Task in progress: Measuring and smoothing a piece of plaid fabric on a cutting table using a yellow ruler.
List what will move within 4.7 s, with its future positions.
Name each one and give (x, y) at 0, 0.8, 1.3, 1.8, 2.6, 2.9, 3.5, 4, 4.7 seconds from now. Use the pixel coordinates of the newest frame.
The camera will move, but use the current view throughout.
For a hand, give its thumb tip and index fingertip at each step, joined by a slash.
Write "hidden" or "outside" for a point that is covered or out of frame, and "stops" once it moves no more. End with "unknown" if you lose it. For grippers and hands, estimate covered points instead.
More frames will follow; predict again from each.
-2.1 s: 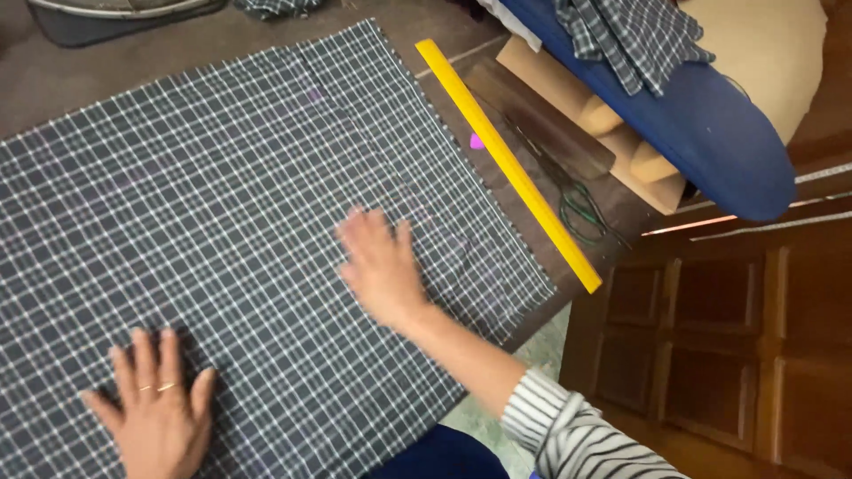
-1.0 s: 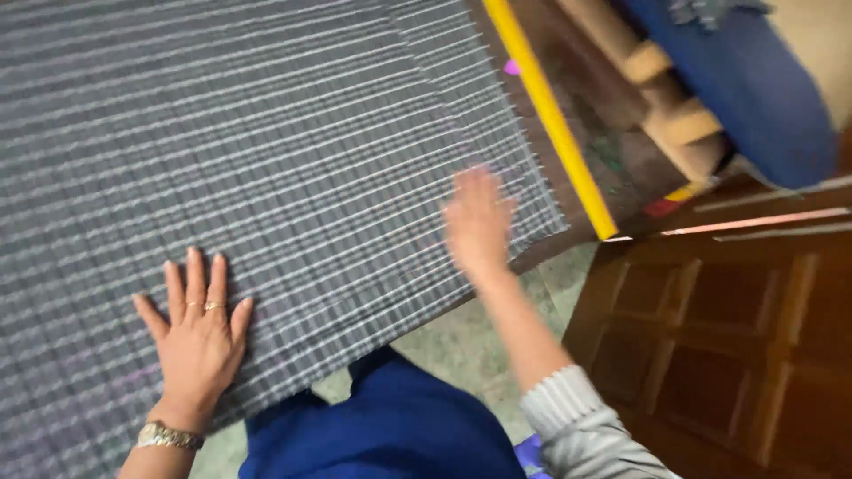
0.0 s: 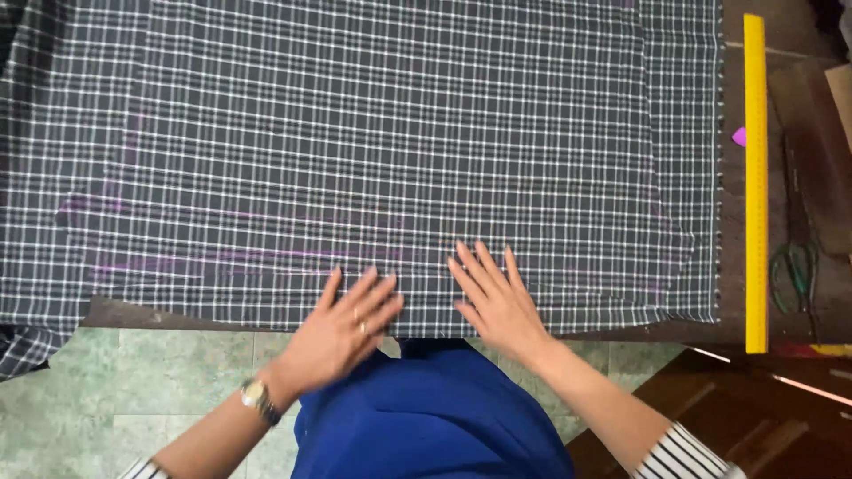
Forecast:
left hand: (385, 336)/(405, 297) (372, 207)/(357, 155) (307, 132)/(274, 80) outside (284, 13)/outside (246, 89)/(208, 43) (231, 168)/(189, 130) (69, 199)/(34, 183) (234, 202)/(203, 157)
right hand: (455, 301)/(446, 260) (485, 189)/(494, 148) (577, 106)/(600, 73) outside (555, 43)/(569, 10) (584, 112)/(608, 79) (561, 170)/(584, 141) (615, 191)/(641, 166) (539, 190)/(562, 158)

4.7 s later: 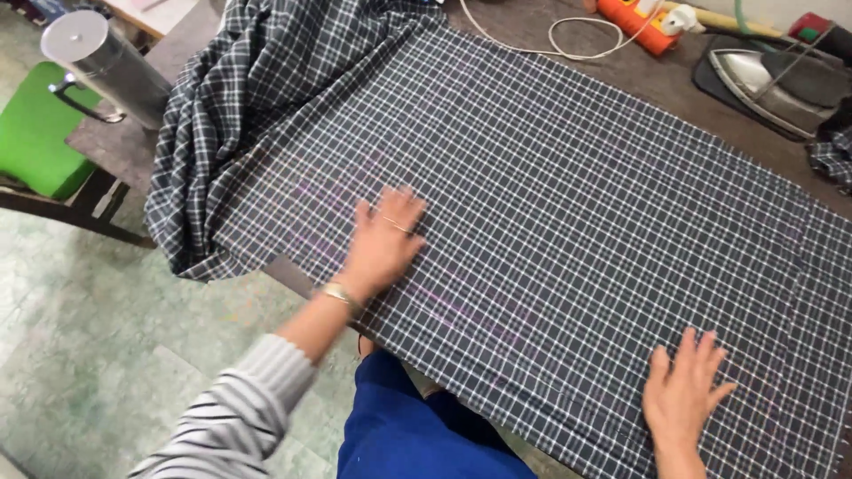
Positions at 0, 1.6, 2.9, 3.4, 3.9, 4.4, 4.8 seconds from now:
yellow ruler: hidden outside (846, 86) (694, 120) (698, 172) (616, 74) (593, 140)
left hand: (415, 240)/(416, 201) (409, 199)/(405, 167) (679, 228)/(683, 205) (554, 82)/(547, 73) (611, 191)/(608, 199) (608, 143)/(591, 130) (492, 112)/(486, 113)
right hand: (666, 351)/(694, 334) outside (760, 137)/(748, 147) outside outside (672, 227)/(656, 213) (742, 239)/(742, 229)

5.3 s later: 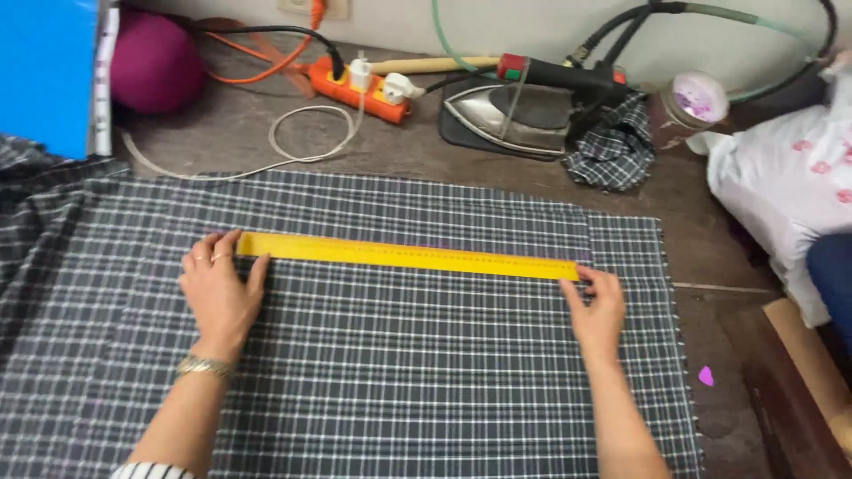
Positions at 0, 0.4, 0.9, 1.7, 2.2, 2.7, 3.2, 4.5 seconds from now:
yellow ruler: (409, 257) (400, 253) (410, 254) (424, 253) (416, 252) (407, 251) (427, 253) (391, 250)
left hand: (266, 260)/(239, 238) (259, 259)/(255, 247) (262, 257)/(262, 250) stops
right hand: (565, 280)/(580, 269) (563, 279)/(579, 266) (569, 279)/(581, 268) (568, 279)/(585, 265) (569, 277)/(583, 266) (568, 277)/(580, 266) (572, 278)/(587, 268) (550, 272)/(530, 252)

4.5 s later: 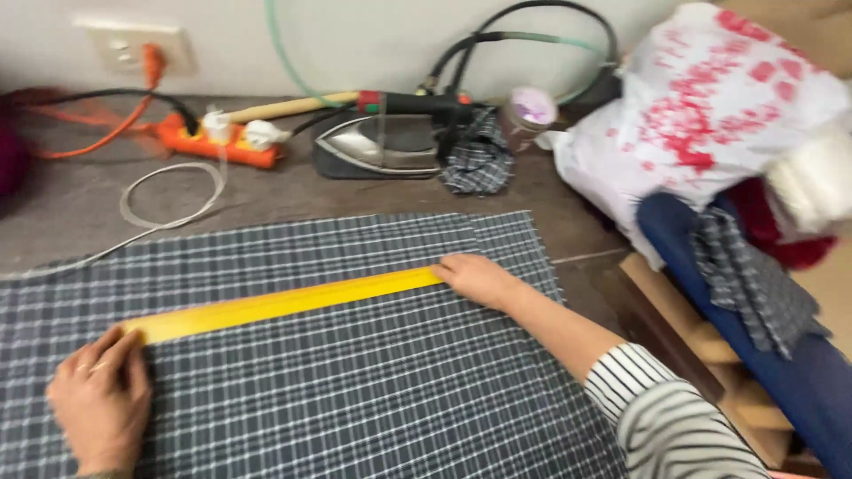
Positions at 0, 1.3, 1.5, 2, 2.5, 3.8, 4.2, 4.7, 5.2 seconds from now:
yellow ruler: (293, 302) (607, 301) (595, 299) (588, 286) (596, 310) stops
left hand: (131, 340)/(135, 334) (137, 345)/(128, 322) (138, 346)/(127, 324) (139, 348)/(126, 330) (137, 348)/(130, 334) outside outside outside outside
right hand: (453, 283)/(431, 269) (639, 403)/(656, 392) (632, 391)/(648, 375) (624, 361)/(641, 354) (423, 346)/(425, 309) (486, 456)/(493, 409) (528, 459)/(538, 419) stops

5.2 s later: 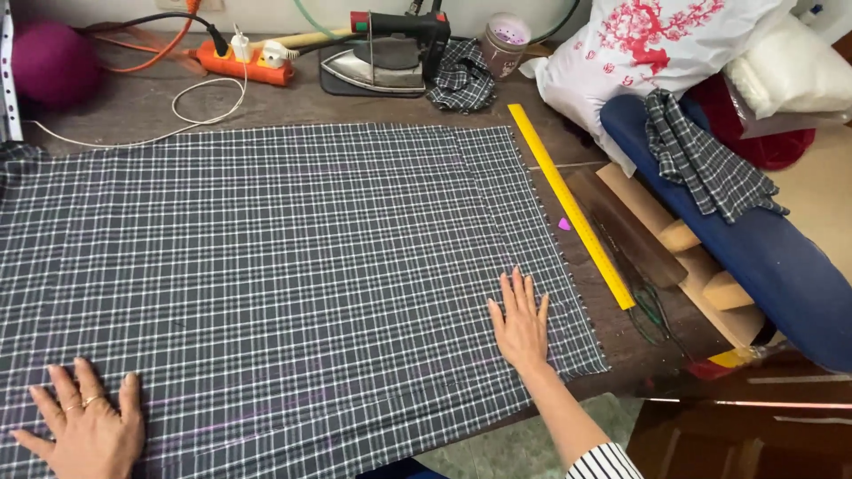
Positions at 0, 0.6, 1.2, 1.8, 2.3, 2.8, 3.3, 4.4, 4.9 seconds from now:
right hand: (490, 304)/(503, 275) (491, 304)/(503, 275) (492, 303)/(506, 276) (493, 303)/(505, 274) (492, 303)/(504, 273) (492, 303)/(505, 275) (492, 302)/(505, 275) (492, 300)/(504, 271) (528, 292)/(538, 270)

